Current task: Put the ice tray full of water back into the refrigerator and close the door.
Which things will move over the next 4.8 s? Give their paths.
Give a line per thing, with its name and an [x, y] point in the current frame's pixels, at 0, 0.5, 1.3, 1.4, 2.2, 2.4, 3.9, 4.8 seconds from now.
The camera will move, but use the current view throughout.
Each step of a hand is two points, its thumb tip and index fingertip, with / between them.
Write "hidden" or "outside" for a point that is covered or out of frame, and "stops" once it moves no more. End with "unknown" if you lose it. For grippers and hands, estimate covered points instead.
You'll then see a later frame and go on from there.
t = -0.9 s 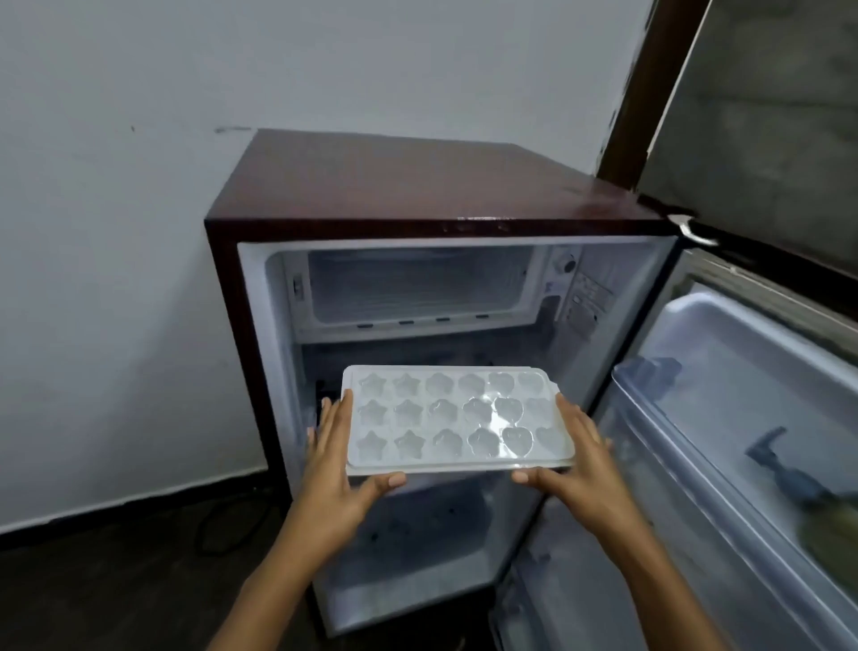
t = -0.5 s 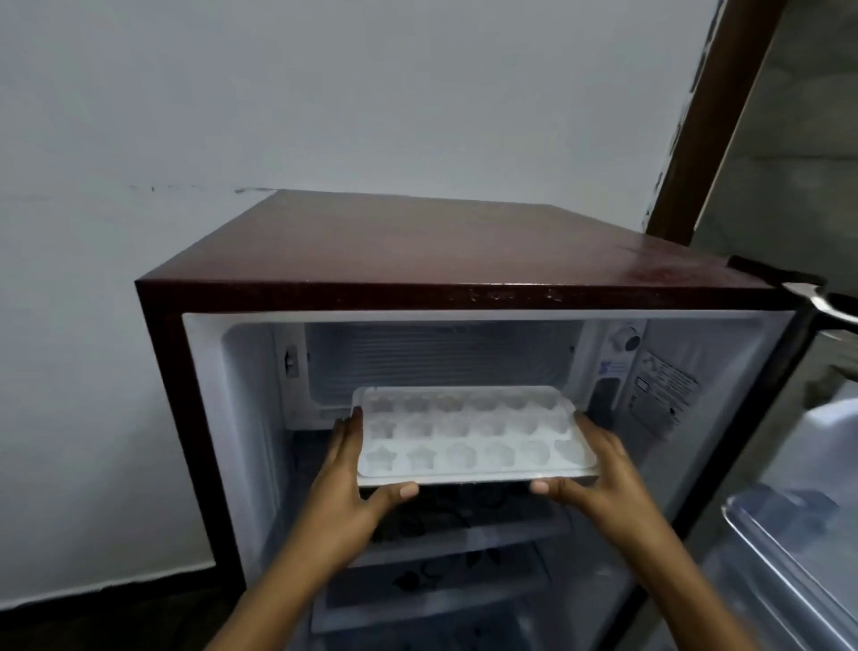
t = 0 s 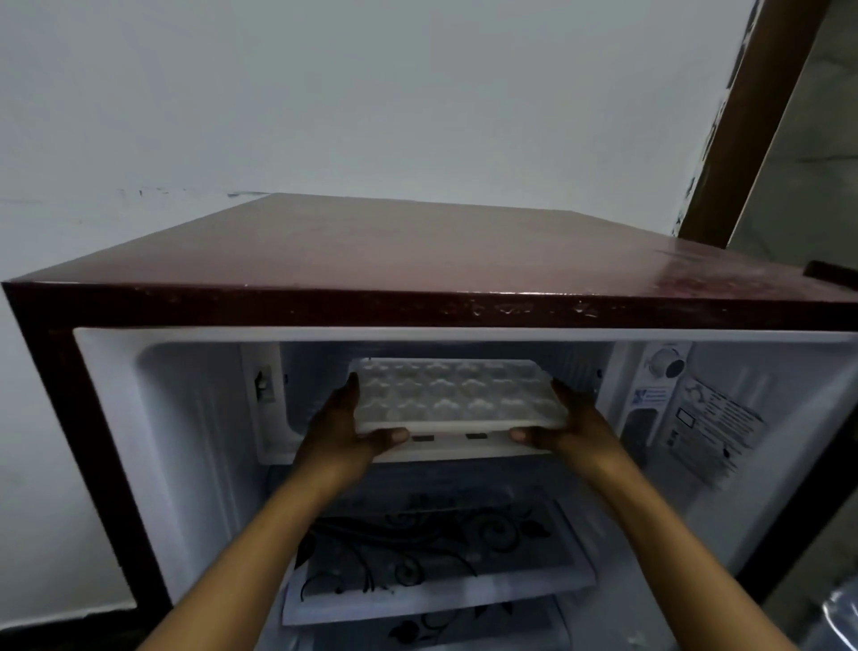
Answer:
white plastic ice tray: [457, 395] [441, 383] [432, 390] stops
maroon refrigerator door: [838, 620] [838, 620] [838, 620] [838, 620] [838, 620] [838, 620] hidden outside
left hand: [404, 416]/[355, 359] [389, 403]/[345, 357] [393, 483]/[341, 403] [393, 517]/[342, 432] unknown
right hand: [513, 429]/[532, 375] [491, 410]/[500, 366] [469, 499]/[508, 425] [475, 532]/[516, 452] unknown

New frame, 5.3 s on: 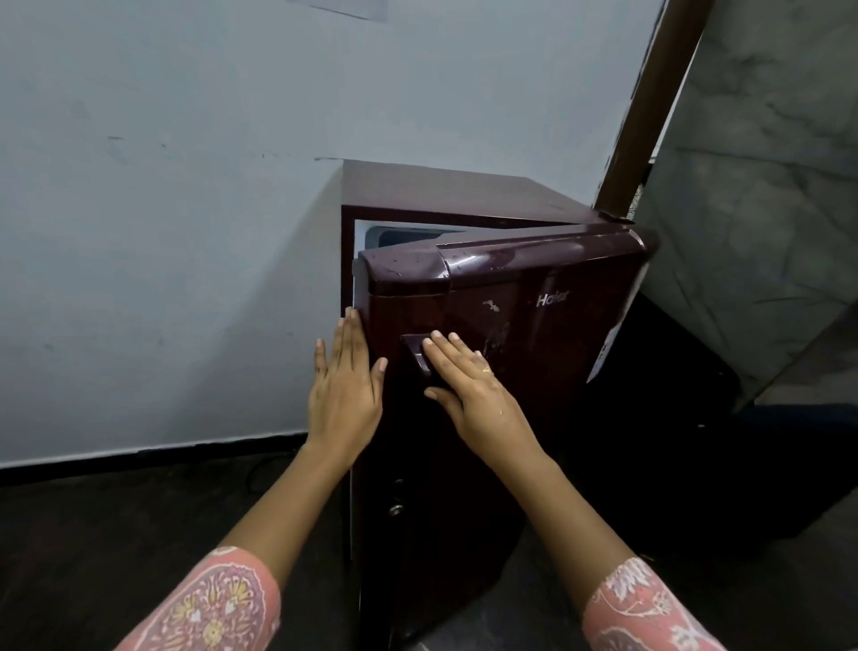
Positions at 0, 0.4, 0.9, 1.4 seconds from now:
maroon refrigerator door: [483, 423] [477, 403] [472, 386] [481, 381]
left hand: [384, 354]/[350, 308] [353, 315]/[332, 277] [346, 296]/[333, 264] [344, 292]/[332, 262]
right hand: [430, 387]/[428, 334] [390, 342]/[393, 302] [373, 323]/[380, 290] [373, 320]/[379, 284]

